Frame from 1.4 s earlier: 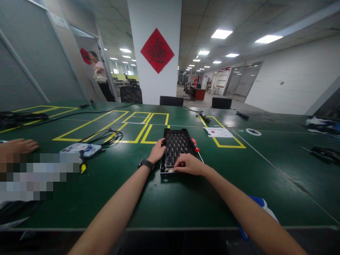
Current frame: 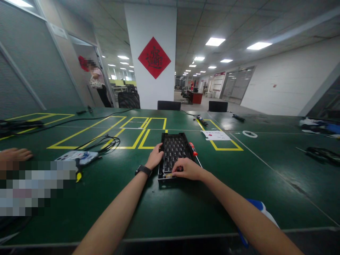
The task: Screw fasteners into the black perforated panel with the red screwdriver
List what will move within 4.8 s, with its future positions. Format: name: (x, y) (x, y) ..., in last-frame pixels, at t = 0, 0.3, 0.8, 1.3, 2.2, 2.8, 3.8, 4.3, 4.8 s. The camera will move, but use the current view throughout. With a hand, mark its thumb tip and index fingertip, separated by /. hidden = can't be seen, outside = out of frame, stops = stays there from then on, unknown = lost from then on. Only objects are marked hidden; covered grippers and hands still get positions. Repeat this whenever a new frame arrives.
left hand: (162, 153)/(163, 144) (162, 152)/(163, 144) (161, 153)/(164, 144) (161, 153)/(167, 149) (154, 153)/(158, 153) (156, 154)/(160, 155) (157, 154)/(162, 149) (158, 154)/(162, 152) (158, 154)/(163, 153)

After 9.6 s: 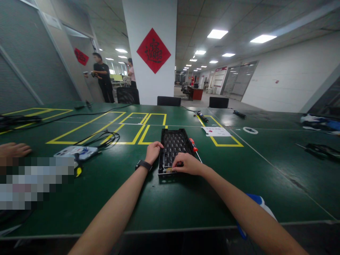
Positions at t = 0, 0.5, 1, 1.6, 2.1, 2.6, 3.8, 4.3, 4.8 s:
right hand: (174, 171)/(174, 169) (174, 171)/(174, 169) (174, 171)/(173, 169) (174, 171)/(173, 169) (174, 171)/(174, 169) (174, 171)/(174, 169) (167, 155)/(167, 153) (168, 168)/(167, 168) (166, 170)/(167, 169)

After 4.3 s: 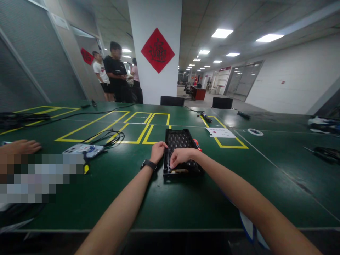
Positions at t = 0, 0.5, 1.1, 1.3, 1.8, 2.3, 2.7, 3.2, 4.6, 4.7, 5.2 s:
red and black screwdriver: (198, 147) (198, 147) (198, 147) (198, 144) (187, 138) (188, 140) stops
left hand: (163, 148)/(167, 148) (163, 148)/(167, 148) (165, 151)/(167, 146) (165, 151)/(167, 147) (178, 160)/(177, 160) (179, 162)/(178, 161) stops
right hand: (173, 168)/(172, 168) (171, 170)/(172, 169) (198, 152)/(203, 153) (198, 146)/(201, 149) (184, 143)/(181, 141) (186, 147)/(181, 144) stops

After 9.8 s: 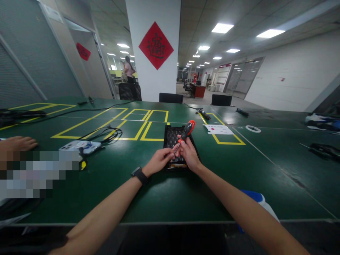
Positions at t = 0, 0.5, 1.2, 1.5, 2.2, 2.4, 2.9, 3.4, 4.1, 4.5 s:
red and black screwdriver: (185, 134) (184, 133) (200, 137) (199, 140) (198, 142) stops
right hand: (183, 142)/(179, 137) (182, 142)/(179, 136) (199, 138)/(199, 142) (198, 142)/(199, 146) (185, 143)/(186, 143) (178, 146)/(178, 145) (180, 158)/(178, 156) (182, 161)/(182, 160) (182, 161)/(180, 162) (181, 159)/(179, 159)

